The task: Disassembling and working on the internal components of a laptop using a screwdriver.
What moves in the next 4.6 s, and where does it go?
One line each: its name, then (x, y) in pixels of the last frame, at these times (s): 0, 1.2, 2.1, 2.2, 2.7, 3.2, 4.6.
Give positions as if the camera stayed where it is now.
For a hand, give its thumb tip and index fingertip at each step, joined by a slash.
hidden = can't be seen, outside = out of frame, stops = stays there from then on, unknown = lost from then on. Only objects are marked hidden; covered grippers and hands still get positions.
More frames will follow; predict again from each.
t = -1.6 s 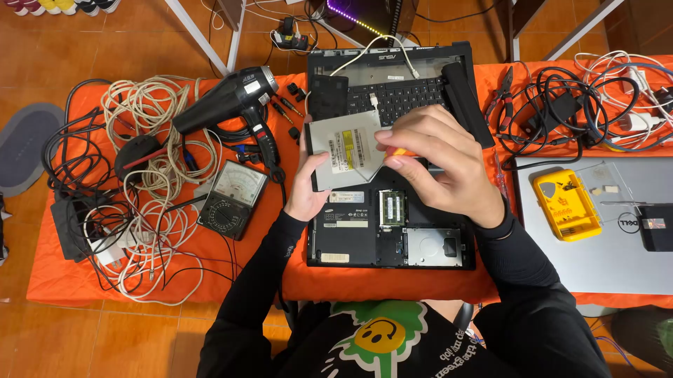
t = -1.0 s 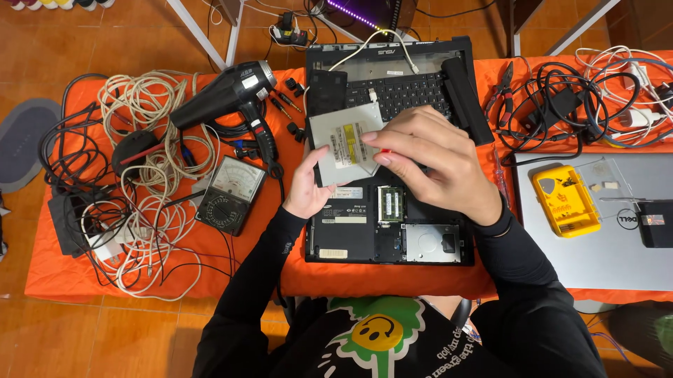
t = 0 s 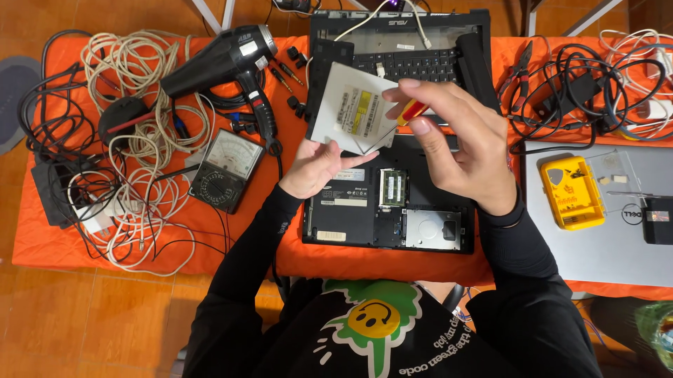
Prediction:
yellow and red handled screwdriver: (405, 116) (376, 115) (380, 117) (378, 120) (381, 121) (379, 121) outside
left hand: (336, 142)/(361, 129) (330, 121)/(352, 110) (328, 121)/(349, 107) (328, 122)/(348, 108) (328, 124)/(349, 112) (328, 127)/(349, 116) (335, 127)/(348, 114)
right hand: (407, 118)/(403, 84) (375, 122)/(366, 92) (379, 122)/(369, 89) (376, 127)/(365, 97) (377, 127)/(368, 98) (382, 123)/(366, 99) outside

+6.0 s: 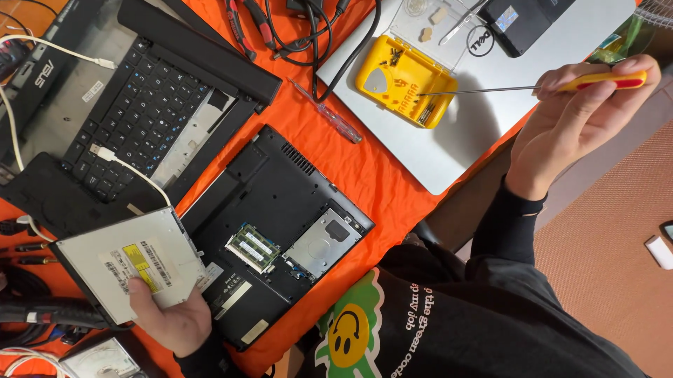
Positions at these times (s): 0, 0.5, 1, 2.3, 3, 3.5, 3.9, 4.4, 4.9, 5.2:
silver optical disc drive: (133, 265) (141, 265) (139, 267) (139, 267) (151, 257) (158, 254) (152, 266) (156, 260) stops
yellow and red handled screwdriver: (568, 85) (567, 85) (563, 92) (559, 86) (420, 48) (273, 121) (280, 120) (273, 125) (268, 125) (267, 126)
left hand: (135, 285)/(131, 254) (141, 284)/(139, 253) (139, 285)/(138, 255) (134, 287)/(134, 259) (142, 287)/(141, 248) (188, 269)/(175, 242) (183, 278)/(173, 250) (185, 273)/(174, 244) stops
right hand: (605, 81)/(604, 79) (605, 85)/(597, 78) (598, 89)/(593, 81) (594, 87)/(596, 75) (457, 51)/(429, 55) (288, 108)/(273, 86) (291, 110)/(284, 103) (280, 107)/(272, 102) (274, 109)/(265, 103) (275, 111)/(268, 106)

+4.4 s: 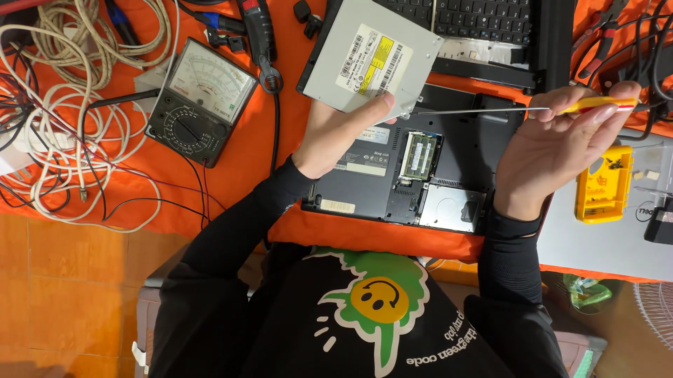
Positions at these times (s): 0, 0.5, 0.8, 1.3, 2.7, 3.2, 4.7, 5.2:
yellow and red handled screwdriver: (569, 108) (567, 103) (566, 103) (567, 104) (568, 138) (561, 143) (551, 151) (540, 147)
left hand: (386, 102)/(386, 68) (386, 99)/(387, 69) (387, 99)/(388, 72) (387, 100)/(387, 71) (388, 103)/(388, 77) (387, 104)/(385, 79) (389, 110)/(390, 85) (394, 109)/(392, 78)
right hand: (613, 111)/(603, 99) (609, 107)/(598, 93) (606, 108)/(595, 97) (598, 116)/(589, 105) (606, 152)/(618, 129) (599, 159)/(605, 139) (590, 166)/(597, 151) (561, 167)/(625, 142)

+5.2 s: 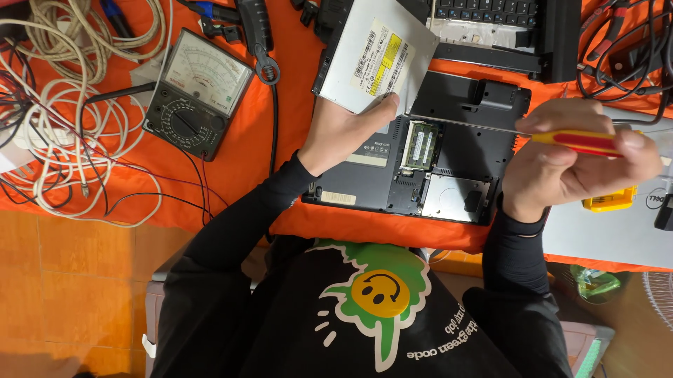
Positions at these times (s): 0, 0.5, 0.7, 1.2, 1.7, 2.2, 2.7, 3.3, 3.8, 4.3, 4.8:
silver optical disc drive: (379, 57) (376, 50) (372, 53) (373, 51) (373, 41) (376, 36) (368, 38) (380, 36) stops
yellow and red handled screwdriver: (540, 136) (526, 112) (536, 120) (556, 168) (547, 176) (568, 200) (573, 181) (577, 168) (583, 172) (564, 173) (565, 158)
left hand: (392, 102)/(390, 70) (392, 95)/(393, 62) (389, 99)/(388, 64) (386, 93)/(388, 59) (387, 83)/(391, 49) (389, 82)/(394, 41) (381, 82)/(387, 46) (384, 76)/(393, 44) (359, 64)/(389, 56) (337, 59)/(383, 45) (290, 49)/(367, 21)
right hand: (562, 156)/(628, 128) (519, 114)/(568, 84) (531, 132)/(568, 86) (524, 171)/(556, 140) (513, 176)/(548, 154) (521, 208)/(568, 176) (566, 181)/(602, 146) (555, 170)/(581, 143) (551, 177)/(586, 148) (563, 171)/(597, 140) (538, 159)/(588, 114)

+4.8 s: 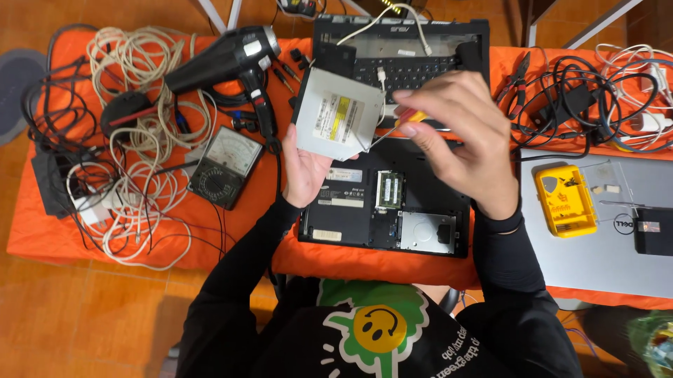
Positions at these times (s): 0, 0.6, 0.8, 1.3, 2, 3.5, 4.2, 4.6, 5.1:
silver optical disc drive: (338, 116) (335, 116) (335, 116) (333, 114) (338, 113) (355, 117) (386, 153) (379, 154) (390, 151)
yellow and red handled screwdriver: (408, 121) (393, 124) (390, 125) (390, 125) (407, 117) (495, 192) (497, 214) stops
left hand: (288, 125)/(333, 110) (321, 131)/(344, 124) (323, 129)/(346, 125) (330, 136)/(342, 123) (348, 150)/(351, 132) (323, 135)/(345, 115) (349, 151)/(367, 147) (359, 152)/(366, 145) (342, 145)/(360, 139)
right hand: (399, 126)/(401, 96) (392, 127)/(398, 104) (386, 128)/(396, 108) (381, 135)/(389, 102) (403, 116)/(418, 78) (501, 213)/(501, 198) (421, 155)/(409, 150) (411, 156)/(401, 155) (420, 148)/(407, 150)

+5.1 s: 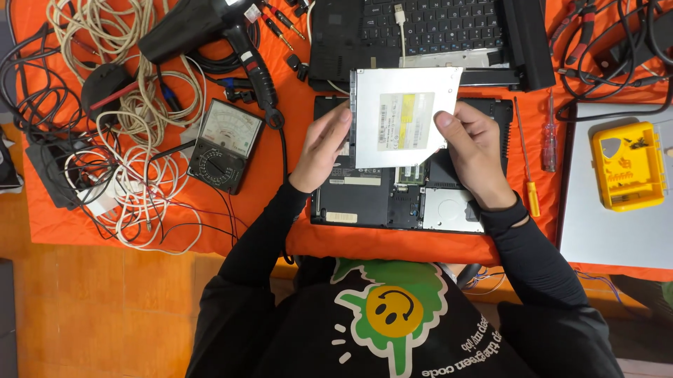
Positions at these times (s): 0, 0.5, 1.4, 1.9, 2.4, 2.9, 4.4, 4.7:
silver optical disc drive: (403, 119) (399, 111) (402, 119) (399, 124) (397, 127) (409, 150) (319, 161) (291, 166)
black Samsung laptop with exposed internals: (411, 171) (411, 171) (411, 171) (411, 171) (411, 171) (411, 171) (409, 154) (413, 154)
left hand: (343, 114)/(367, 101) (332, 109)/(360, 93) (344, 127)/(370, 113) (341, 128)/(368, 116) (358, 126)/(368, 110) (372, 144)/(373, 132) (284, 168)/(292, 153) (255, 159)/(267, 154)
right hand: (442, 116)/(425, 115) (452, 112)/(420, 101) (451, 117)/(420, 109) (453, 120)/(423, 117) (443, 125)/(429, 123) (433, 164)/(435, 144) (467, 168)/(494, 137) (465, 167)/(488, 138)

